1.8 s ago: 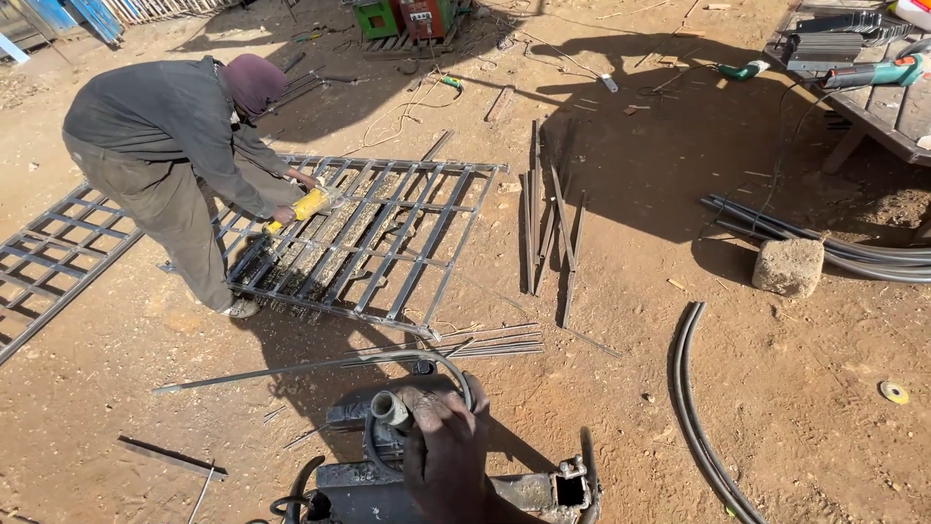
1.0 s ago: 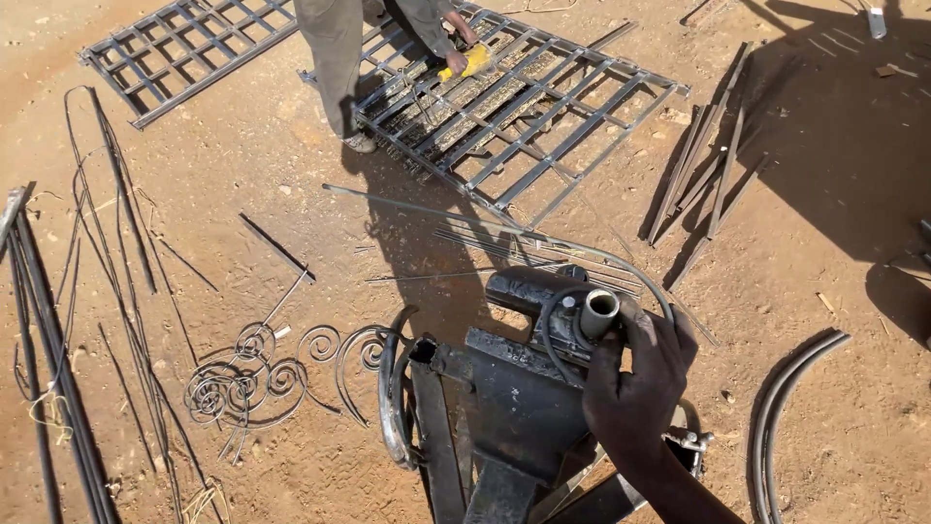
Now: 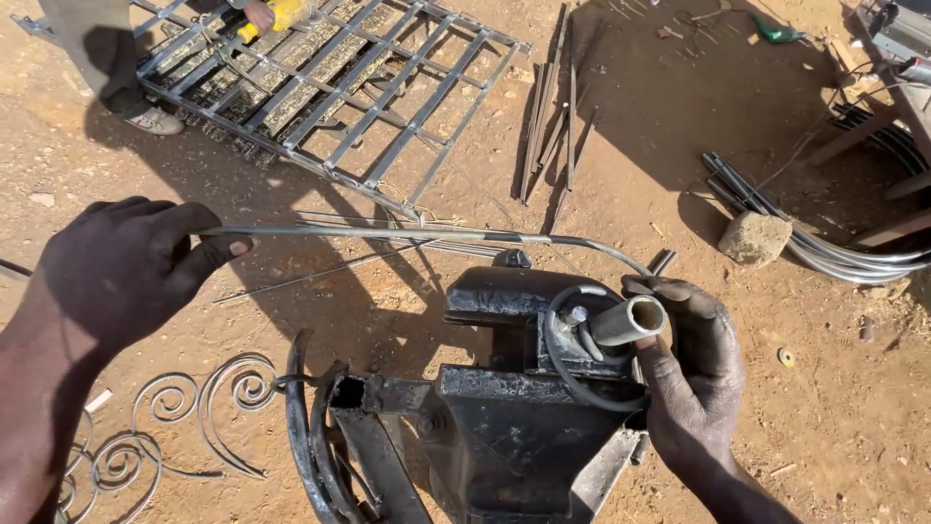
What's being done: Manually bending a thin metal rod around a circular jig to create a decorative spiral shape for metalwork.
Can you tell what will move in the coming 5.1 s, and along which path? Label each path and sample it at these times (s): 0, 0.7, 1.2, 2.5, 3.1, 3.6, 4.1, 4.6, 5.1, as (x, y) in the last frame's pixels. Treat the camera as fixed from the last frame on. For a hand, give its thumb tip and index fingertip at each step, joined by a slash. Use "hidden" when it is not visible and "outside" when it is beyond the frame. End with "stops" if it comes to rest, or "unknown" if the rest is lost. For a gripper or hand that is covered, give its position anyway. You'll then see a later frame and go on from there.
thin metal rod with spiral end: (634, 265) (645, 257) (596, 241) (618, 239) (616, 240) (624, 246) (590, 237) (578, 237) (575, 235)
left hand: (245, 241)/(221, 237) (242, 257)/(190, 298) (230, 270)/(175, 289) (240, 432)/(214, 487) (244, 342)/(192, 390) (237, 322)/(180, 383) (230, 405)/(185, 450) (231, 520)/outside outside
right hand: (645, 332)/(656, 297) (701, 276)/(654, 243) (661, 276)/(634, 261) (664, 282)/(653, 246) (643, 267)/(647, 229) (634, 258)/(607, 257) (617, 241)/(587, 250) (608, 240)/(578, 240) (608, 242)/(624, 261)

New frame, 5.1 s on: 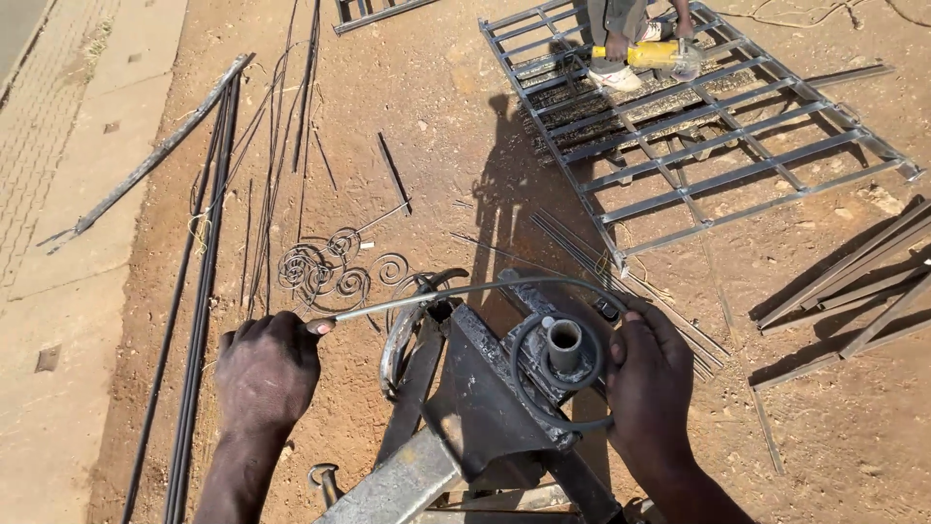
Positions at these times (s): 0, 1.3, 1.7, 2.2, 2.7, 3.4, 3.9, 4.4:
thin metal rod with spiral end: (608, 297) (616, 301) (568, 276) (537, 276) (515, 269) (504, 276) (499, 282) (489, 295)
left hand: (314, 326)/(296, 347) (371, 248)/(351, 253) (372, 235)/(342, 252) (325, 282)/(305, 303) (310, 349)/(297, 375) (314, 346)/(302, 368) (336, 378)/(312, 419) (335, 374)/(314, 413)
right hand: (629, 320)/(622, 339) (631, 323)/(611, 312) (534, 270)/(541, 278) (523, 276)/(539, 283) (503, 265)/(532, 279) (489, 275)/(512, 286) (494, 276)/(513, 286) (473, 303)/(493, 305)

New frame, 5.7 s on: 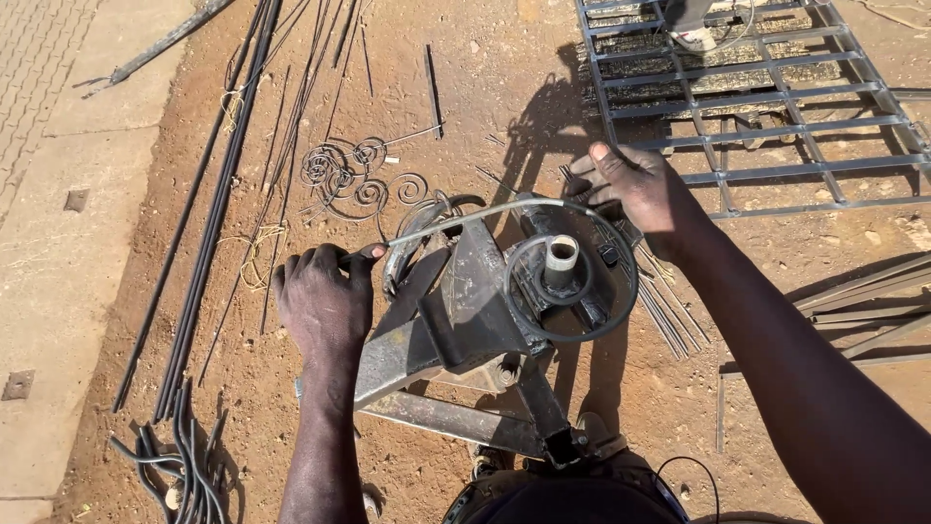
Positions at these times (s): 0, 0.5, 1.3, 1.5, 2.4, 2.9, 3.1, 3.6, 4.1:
thin metal rod with spiral end: (582, 208) (572, 208) (541, 208) (546, 196) (494, 207) (477, 213) (473, 215) (477, 211) (558, 204)
left hand: (371, 243)/(347, 270) (372, 242)/(349, 264) (367, 234)/(343, 255) (370, 229)/(346, 244) (358, 233)/(347, 247) (360, 258)/(335, 285) (360, 265)/(338, 297) (371, 286)/(351, 322) (381, 260)/(358, 290)
right hand: (582, 144)/(571, 163) (553, 203)/(545, 215) (556, 212)/(540, 199) (561, 214)/(544, 205) (481, 208)/(500, 218) (468, 217)/(496, 218) (466, 218)/(495, 219) (465, 224)/(498, 217) (585, 210)/(565, 231)

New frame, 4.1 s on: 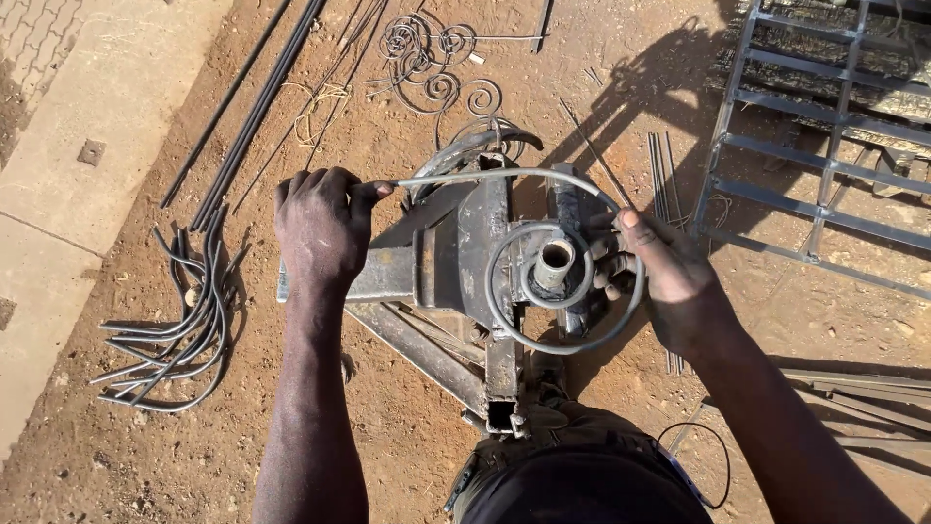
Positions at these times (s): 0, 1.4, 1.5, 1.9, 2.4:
thin metal rod with spiral end: (596, 191) (666, 107) (711, 80) (538, 287) (416, 400)
left hand: (389, 177)/(359, 198) (391, 53)/(357, 85) (373, 35)/(332, 75) (216, 284)/(220, 285) (159, 376)/(172, 374)
right hand: (619, 212)/(594, 222) (724, 179)/(650, 189) (779, 162)/(674, 165) (636, 329)/(502, 324) (489, 468)/(410, 479)

